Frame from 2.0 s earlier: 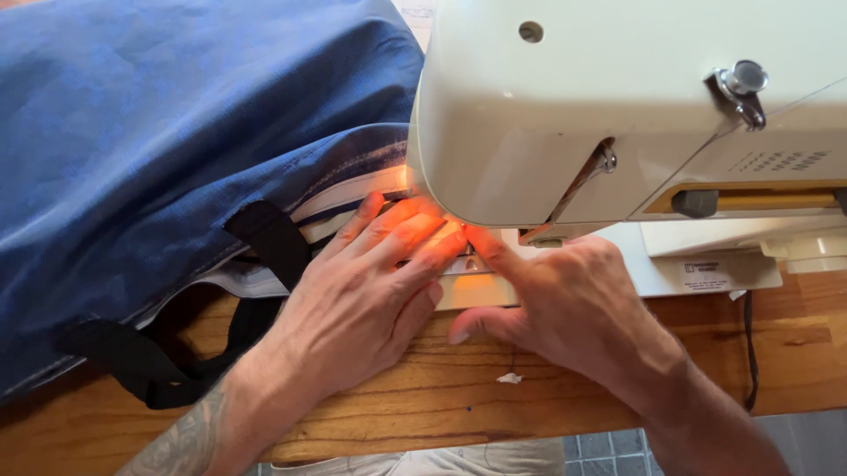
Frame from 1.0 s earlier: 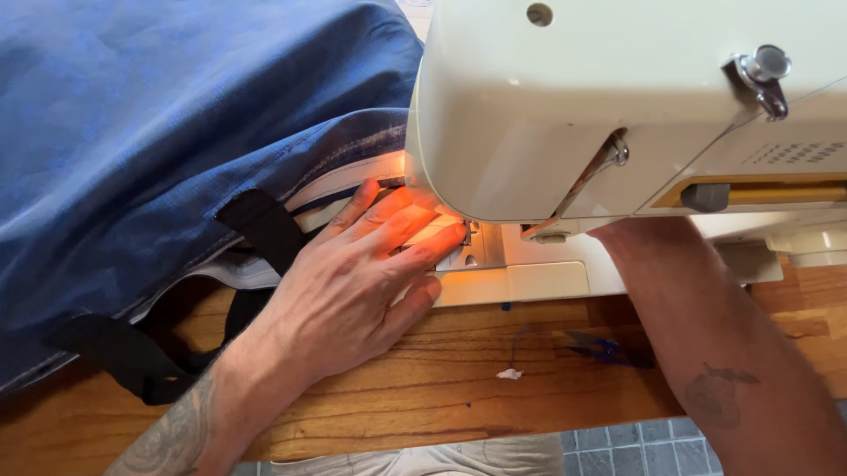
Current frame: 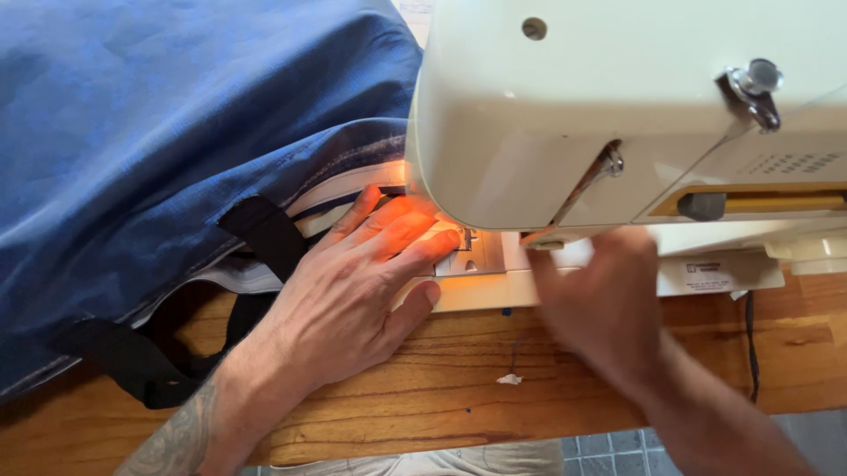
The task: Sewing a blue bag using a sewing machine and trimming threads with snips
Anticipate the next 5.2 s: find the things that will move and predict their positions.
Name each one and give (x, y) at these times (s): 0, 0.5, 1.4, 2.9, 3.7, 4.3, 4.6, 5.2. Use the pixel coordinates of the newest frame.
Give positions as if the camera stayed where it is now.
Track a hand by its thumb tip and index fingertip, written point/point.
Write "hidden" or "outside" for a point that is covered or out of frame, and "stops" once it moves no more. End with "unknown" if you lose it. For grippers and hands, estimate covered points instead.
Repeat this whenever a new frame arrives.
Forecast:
blue bag with black handles: (179, 152) (178, 151) (164, 144) (173, 129) (169, 124) (214, 96) (170, 120) (169, 127)
left hand: (429, 283)/(455, 242) (436, 285)/(447, 241) (416, 250)/(433, 238) (390, 223)/(441, 211) (404, 210)/(417, 216) (411, 223)/(431, 212) (411, 220)/(438, 213) (419, 224)/(446, 214)
right hand: (529, 239)/(552, 259) (440, 288)/(465, 246) (405, 332)/(465, 252) (419, 330)/(472, 271) (834, 283)/(837, 282) (821, 271)/(845, 260) (825, 262)/(839, 196) (805, 253)/(797, 237)

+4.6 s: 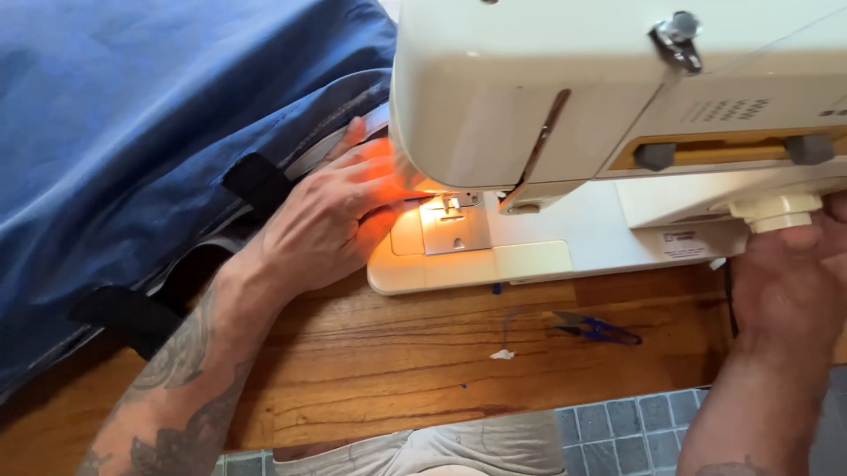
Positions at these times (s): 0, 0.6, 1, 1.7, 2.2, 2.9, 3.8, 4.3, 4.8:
blue bag with black handles: (169, 116) (168, 123) (172, 122) (170, 131) (169, 139) (167, 145) (165, 147) (169, 144) (173, 134)
left hand: (402, 206)/(428, 198) (410, 210)/(436, 199) (406, 211)/(434, 202) (381, 227)/(427, 218) (393, 231)/(429, 227) (392, 241)/(429, 239) (398, 240)/(431, 234) (392, 240)/(431, 223) (387, 227)/(431, 213)
right hand: (794, 228)/(805, 166) (783, 228)/(775, 213) (800, 214)/(793, 203) (793, 213)/(796, 172) (794, 213)/(790, 194) (812, 241)/(789, 249) (799, 234)/(786, 201) (804, 234)/(790, 233) (806, 238)/(792, 203)

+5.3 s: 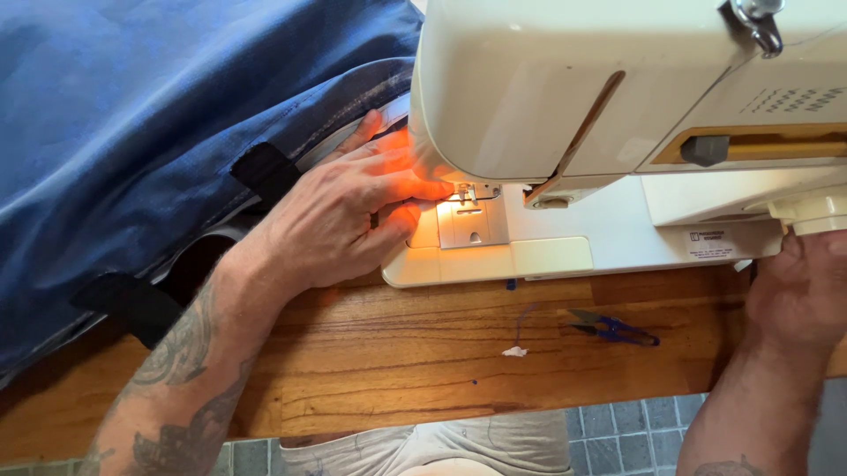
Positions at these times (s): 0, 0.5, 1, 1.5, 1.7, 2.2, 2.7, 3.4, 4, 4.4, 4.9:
blue bag with black handles: (179, 108) (181, 111) (174, 113) (170, 120) (171, 124) (168, 132) (159, 136) (53, 224) (53, 224) (63, 222) (46, 185)
blue thread snips: (613, 328) (613, 328) (613, 328) (613, 328) (613, 328) (613, 328) (613, 328) (613, 328) (600, 339) (611, 357) (592, 336)
left hand: (404, 209)/(450, 194) (407, 213)/(452, 197) (409, 218)/(454, 199) (407, 231)/(452, 215) (409, 236)/(453, 220) (409, 246)/(450, 234) (405, 243)/(449, 227) (452, 21)/(573, 56) (376, 9)/outside (449, 220)/(444, 156) (382, 201)/(393, 189)
right hand: (799, 232)/(807, 208) (831, 224)/(820, 175) (827, 211)/(842, 156) (827, 213)/(804, 235) (827, 212)/(816, 183) (816, 224)/(813, 215) (639, 361)/(731, 313) (602, 401)/(611, 374) (600, 355)/(605, 330) (591, 337)/(598, 311) (595, 351)/(601, 334)

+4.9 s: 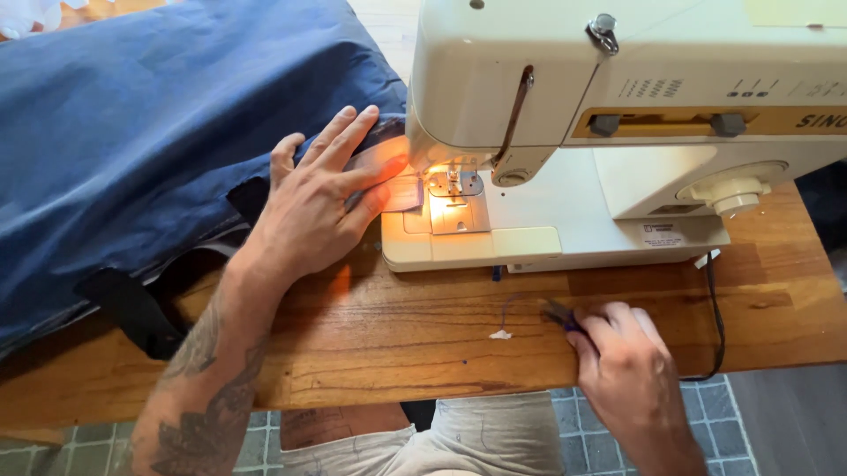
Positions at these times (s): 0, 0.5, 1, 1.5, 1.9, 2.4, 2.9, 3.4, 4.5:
blue bag with black handles: (152, 145) (140, 134) (138, 129) (101, 148) (56, 207) (100, 217) (114, 224) (122, 218) outside
blue thread snips: (572, 321) (480, 250) (424, 192) (458, 261) (447, 366) (427, 346) (418, 404) (391, 379) (464, 293)
left hand: (386, 189)/(395, 184) (361, 227)/(380, 182) (353, 205)/(375, 184) (307, 220)/(319, 197) (310, 376)/(312, 362) (368, 392)/(360, 365) (360, 388)/(359, 372) (361, 393)/(361, 369) (243, 251)/(252, 274)
right hand: (574, 333)/(579, 319) (474, 270)/(483, 240) (426, 212)/(434, 196) (445, 277)/(461, 250) (403, 362)/(406, 369) (383, 359)/(387, 370) (411, 415)/(414, 427) (388, 398)/(392, 413) (419, 310)/(450, 312)

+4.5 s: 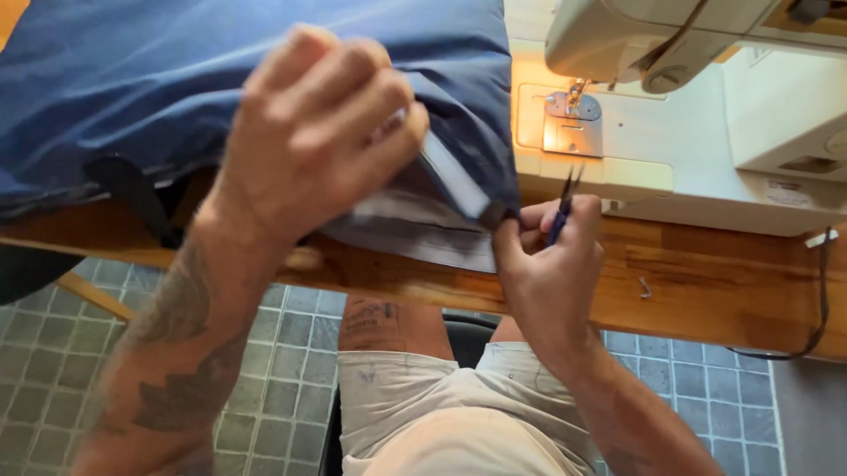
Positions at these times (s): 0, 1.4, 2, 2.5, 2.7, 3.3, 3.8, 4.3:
blue bag with black handles: (232, 66) (279, 70) (264, 128) (136, 225) (122, 230) (185, 252) (212, 240) (226, 229)
blue thread snips: (562, 212) (511, 359) (515, 282) (381, 96) (418, 176) (499, 351) (487, 352) (502, 345)
left hand: (418, 80)/(412, 113) (282, 187)/(254, 177) (39, 255)/outside outside (124, 463)/outside (389, 400)/(428, 426) (452, 351)/(442, 328) (430, 334)/(422, 341)
right hand: (513, 222)/(546, 225) (524, 313)/(537, 333) (507, 281)/(519, 278) (369, 107)/(367, 54) (384, 3)/outside (462, 342)/(449, 338) (447, 340)/(444, 337) (458, 337)/(452, 343)

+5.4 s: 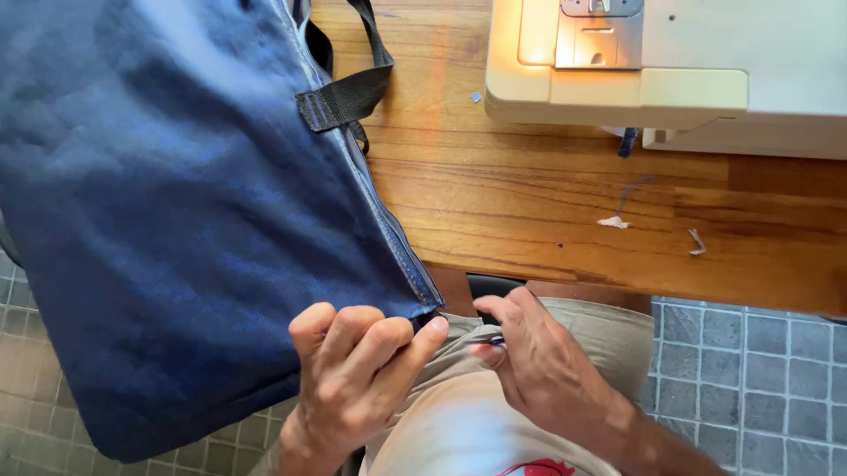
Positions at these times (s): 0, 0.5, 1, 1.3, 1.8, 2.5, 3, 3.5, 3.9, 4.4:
blue bag with black handles: (165, 192) (165, 189) (172, 184) (169, 186) (177, 182) (181, 179) (181, 181) (178, 188) (172, 190) (170, 190)
blue thread snips: (495, 341) (464, 315) (467, 316) (487, 316) (458, 338) (441, 338) (448, 333) (458, 342) (430, 413) (472, 337)
left hand: (430, 339)/(441, 323) (436, 337)/(446, 323) (440, 339)/(446, 329) (437, 304)/(453, 266) (394, 323)/(405, 312) (391, 318)/(401, 308) (392, 322)/(398, 312) (394, 320)/(393, 316) (399, 320)/(366, 333) (397, 329)/(412, 319)
right hand: (472, 347)/(479, 302) (454, 318)/(468, 310) (462, 323)/(471, 315) (471, 320)/(469, 309) (446, 343)/(446, 344) (433, 348)/(441, 359) (439, 345)/(450, 353) (443, 349)/(454, 347) (414, 376)/(397, 365) (455, 349)/(456, 324)

